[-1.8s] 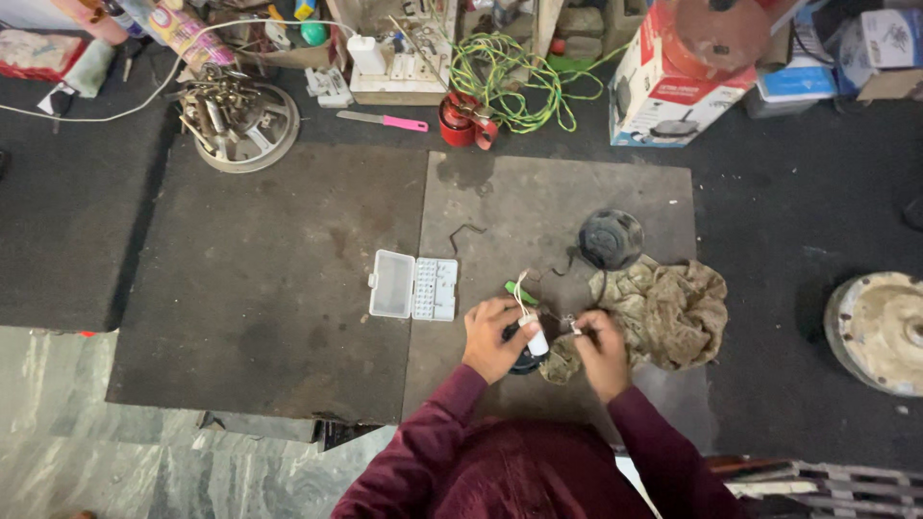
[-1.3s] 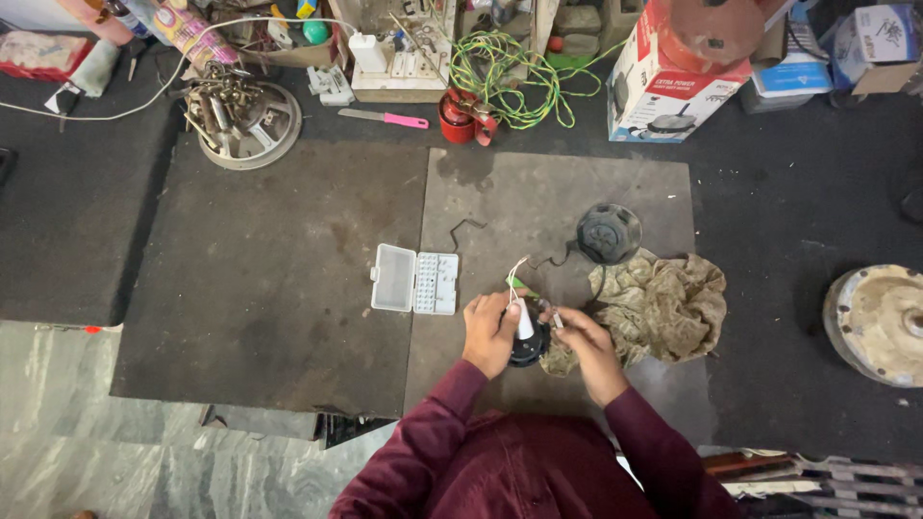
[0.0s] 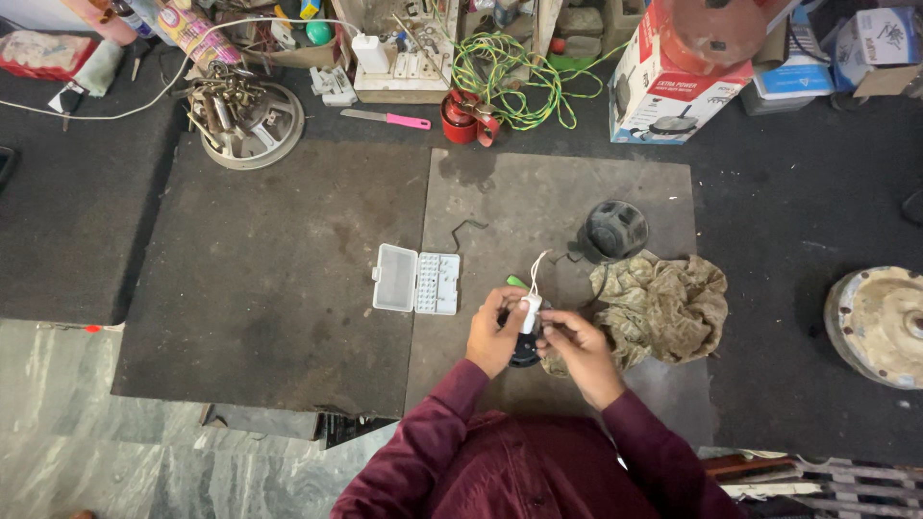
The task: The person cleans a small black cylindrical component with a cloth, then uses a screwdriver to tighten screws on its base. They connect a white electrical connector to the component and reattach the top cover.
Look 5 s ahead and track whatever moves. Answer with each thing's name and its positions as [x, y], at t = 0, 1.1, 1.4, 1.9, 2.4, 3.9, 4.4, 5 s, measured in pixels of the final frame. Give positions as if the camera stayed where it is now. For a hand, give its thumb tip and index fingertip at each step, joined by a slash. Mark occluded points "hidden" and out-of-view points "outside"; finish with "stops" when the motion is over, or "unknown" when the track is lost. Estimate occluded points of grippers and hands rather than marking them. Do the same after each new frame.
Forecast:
white cylindrical capacitor with wires: [529, 313] [530, 313] [534, 313] [539, 312] [544, 318] [562, 328] [563, 318] [559, 310]
left hand: [525, 306]/[525, 293] [533, 324]/[535, 292] [531, 321]/[533, 292] [538, 327]/[539, 296] [529, 319]/[530, 300] [535, 334]/[538, 316] stops
right hand: [546, 331]/[538, 316] [549, 317]/[548, 312] [546, 317]/[546, 317] [544, 326]/[549, 295] [542, 323]/[548, 296] [559, 329]/[561, 308] [553, 325]/[560, 304] [552, 324]/[553, 298]

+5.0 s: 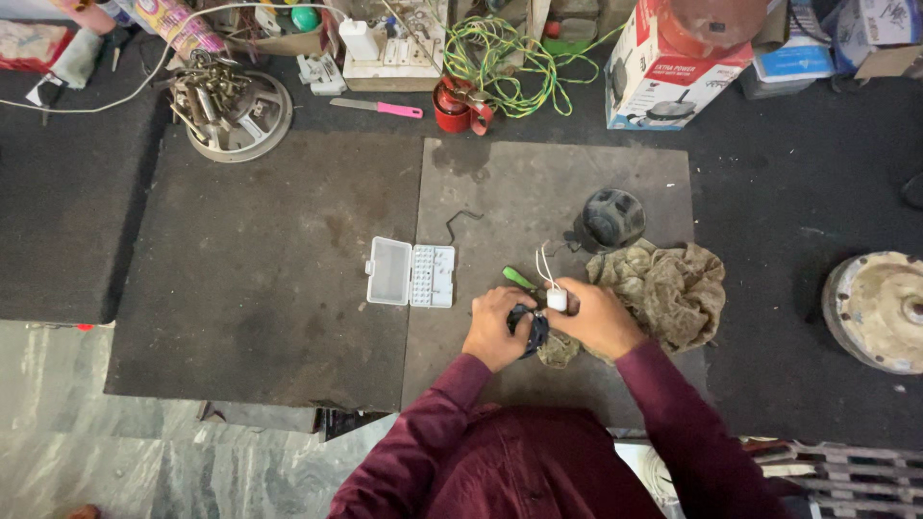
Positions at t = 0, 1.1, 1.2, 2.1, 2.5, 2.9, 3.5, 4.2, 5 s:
white cylindrical capacitor with wires: [557, 300] [548, 301] [547, 305] [547, 303] [546, 302] [550, 304] [543, 304] [552, 321] [547, 330]
black cylindrical vented cover: [613, 219] [613, 219] [613, 219] [583, 251] [580, 267] [597, 256] [550, 249] stops
left hand: [527, 321]/[531, 306] [521, 321]/[526, 304] [515, 327]/[527, 305] [535, 317]/[531, 302] [537, 319]/[534, 309] [536, 318]/[535, 309] [531, 320]/[529, 310] [524, 315]/[532, 305] [539, 337]/[533, 298]
right hand: [550, 314]/[550, 288] [545, 311]/[542, 290] [556, 301]/[554, 282] [611, 244]/[620, 244] [610, 265]/[620, 265] [629, 251]/[637, 251] [547, 300]/[549, 278] [565, 310]/[562, 308] [568, 322]/[559, 330]

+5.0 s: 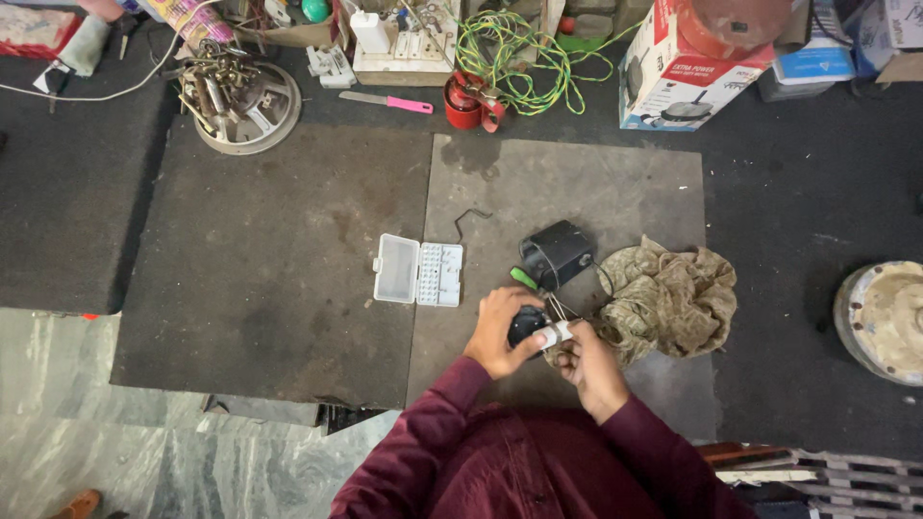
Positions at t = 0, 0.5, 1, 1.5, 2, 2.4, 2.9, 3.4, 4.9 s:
white cylindrical capacitor with wires: [552, 334] [554, 329] [557, 328] [549, 314] [553, 318] [547, 312] [539, 317] [518, 295] hidden
black cylindrical vented cover: [557, 254] [557, 254] [557, 254] [557, 254] [557, 254] [557, 254] [557, 254] [549, 246] [549, 310]
small metal ring clamp: [557, 333] [561, 329] [564, 328] [556, 315] [555, 317] [554, 318] [544, 320] [521, 296] hidden
left hand: [544, 343]/[538, 303] [540, 341]/[541, 315] [552, 342]/[544, 312] [538, 324]/[533, 297] [543, 330]/[529, 305] [542, 335]/[534, 298] [533, 319]/[521, 287] [495, 298]/[489, 268] [515, 296]/[519, 273]
right hand: [573, 327]/[563, 334] [578, 324]/[565, 330] [577, 318]/[561, 329] [572, 309]/[553, 318] [552, 329]/[553, 302] [543, 328]/[559, 306] [583, 277]/[604, 255] [544, 295]/[579, 225] [536, 336]/[568, 283]

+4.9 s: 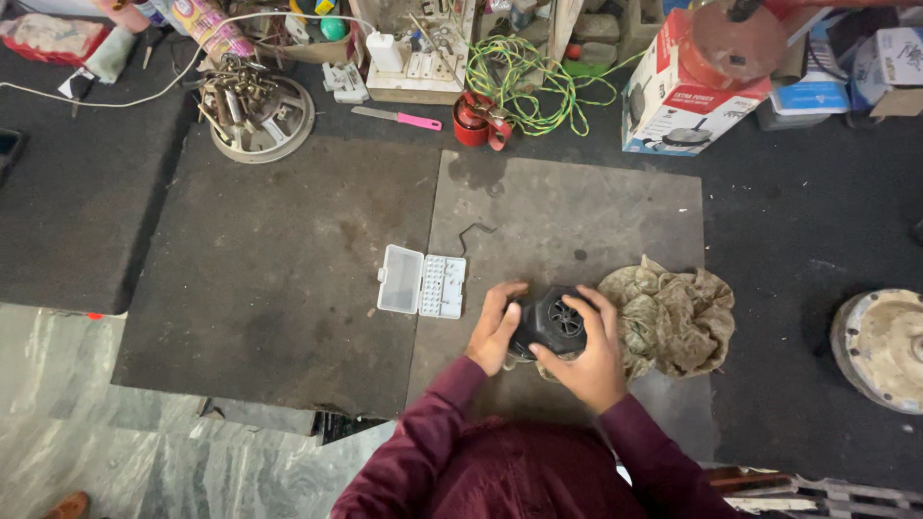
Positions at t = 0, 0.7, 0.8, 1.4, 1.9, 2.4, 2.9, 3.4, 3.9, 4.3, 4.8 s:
black cylindrical vented cover: [549, 323] [545, 327] [545, 325] [539, 327] [522, 323] [516, 328] [515, 334] [514, 336] [515, 336] [517, 327] [511, 329]
round black motor base: [518, 352] [512, 354] [513, 353] [506, 339] [499, 342] hidden hidden hidden hidden [514, 357] [509, 360]
left hand: [517, 308]/[522, 286] [499, 293]/[513, 273] [503, 295]/[515, 275] [485, 305]/[491, 302] [476, 302]/[487, 300] [499, 303]/[505, 293] [504, 311]/[514, 298] [507, 320]/[517, 301] [508, 320]/[514, 298] stops
right hand: [536, 348]/[569, 296] [530, 352]/[572, 304] [528, 347]/[571, 300] [529, 353]/[564, 295] [512, 353]/[539, 290] [499, 356]/[526, 289] [498, 357]/[524, 298] [497, 360]/[522, 307] [501, 363]/[524, 304] [531, 325]/[533, 294] [523, 328]/[538, 289]

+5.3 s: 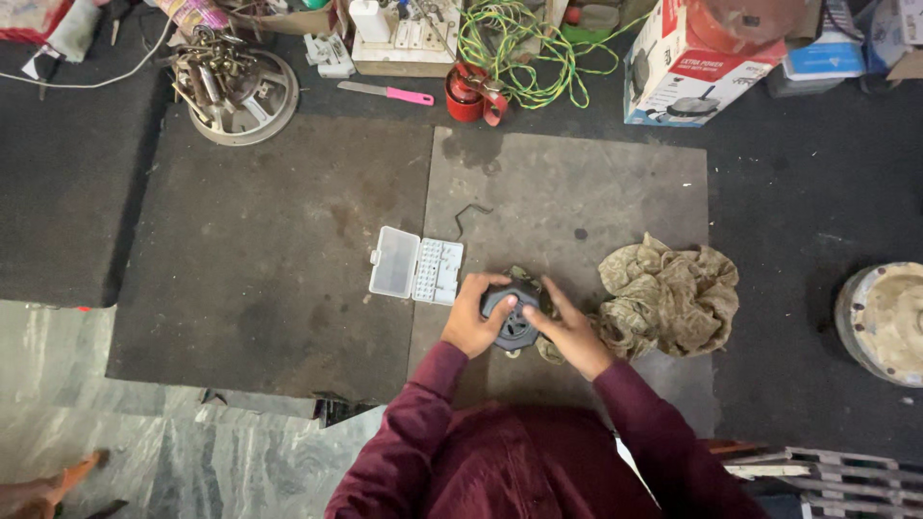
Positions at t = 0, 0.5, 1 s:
left hand: [512, 302]/[505, 282] [491, 285]/[491, 275] [494, 286]/[491, 276]

